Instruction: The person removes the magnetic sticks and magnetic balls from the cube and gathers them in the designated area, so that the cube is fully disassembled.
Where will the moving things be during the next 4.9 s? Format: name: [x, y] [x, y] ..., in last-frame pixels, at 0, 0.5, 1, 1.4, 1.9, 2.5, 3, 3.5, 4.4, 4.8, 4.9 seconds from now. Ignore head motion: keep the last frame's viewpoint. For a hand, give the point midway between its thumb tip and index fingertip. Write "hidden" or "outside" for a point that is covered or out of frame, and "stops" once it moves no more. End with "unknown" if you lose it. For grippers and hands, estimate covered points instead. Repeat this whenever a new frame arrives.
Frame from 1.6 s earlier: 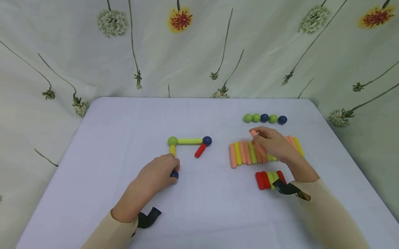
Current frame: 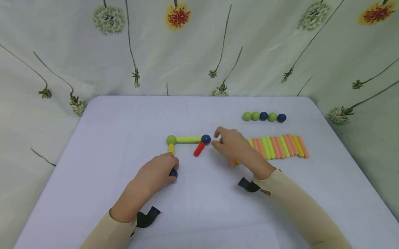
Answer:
short red magnetic stick: [199, 149] [199, 148] [203, 152] [235, 153] [289, 168] [288, 180] stops
blue magnetic ball: [206, 139] [206, 139] [206, 139] [206, 139] [206, 139] [206, 139] [206, 139] [202, 140] [267, 108] [292, 111] [292, 115]
left hand: [167, 176] [167, 177] [167, 177] [167, 176] [167, 176] [167, 168] [173, 140] [173, 143] stops
right hand: [207, 140] [191, 147] [195, 155] [226, 153] [277, 168] [270, 160] [205, 138] [194, 143] [258, 110] [285, 110] [285, 114]

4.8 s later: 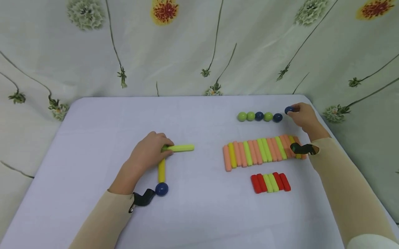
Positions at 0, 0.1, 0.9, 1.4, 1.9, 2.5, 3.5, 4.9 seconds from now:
long lime green magnetic stick: [181, 148] [181, 148] [181, 148] [181, 148] [182, 153] [187, 162] [305, 143] [306, 147]
green magnetic ball: [165, 149] [165, 149] [165, 149] [165, 149] [167, 151] [167, 151] [168, 151] [188, 158]
long yellow magnetic stick: [161, 169] [161, 169] [161, 169] [161, 169] [161, 169] [161, 169] [161, 169] [176, 180]
left hand: [165, 150] [166, 150] [165, 150] [167, 151] [164, 150] [163, 150] [164, 151] [167, 171]
right hand: [281, 110] [281, 114] [284, 112] [236, 121] [175, 153] [180, 159] [293, 137] [208, 154]

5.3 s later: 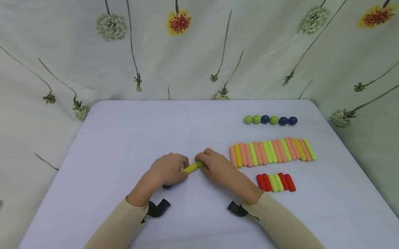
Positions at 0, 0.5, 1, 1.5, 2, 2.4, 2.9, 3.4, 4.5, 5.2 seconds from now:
green magnetic ball: [200, 163] [220, 164] [277, 128] [307, 117] [301, 120] stops
long yellow magnetic stick: [188, 170] [188, 166] [188, 163] [187, 162] [187, 162] [190, 162] [195, 175] [199, 171] [196, 172] [196, 173]
blue magnetic ball: [166, 185] [171, 185] [174, 184] [175, 183] [176, 183] [176, 181] [188, 166] [199, 153] [233, 147] [316, 114]
left hand: [179, 172] [179, 169] [180, 166] [180, 165] [182, 165] [185, 165] [189, 171] [189, 170] [185, 176] [184, 178]
right hand: [191, 164] [209, 163] [265, 128] [296, 116] [294, 119] [298, 119] [279, 119] [213, 157] [225, 147] [307, 113]

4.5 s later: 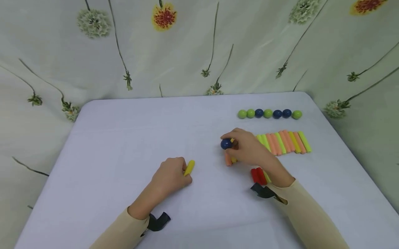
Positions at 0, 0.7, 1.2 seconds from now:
blue magnetic ball: [226, 144] [310, 106] hidden
right hand: [217, 144] [301, 106] unknown

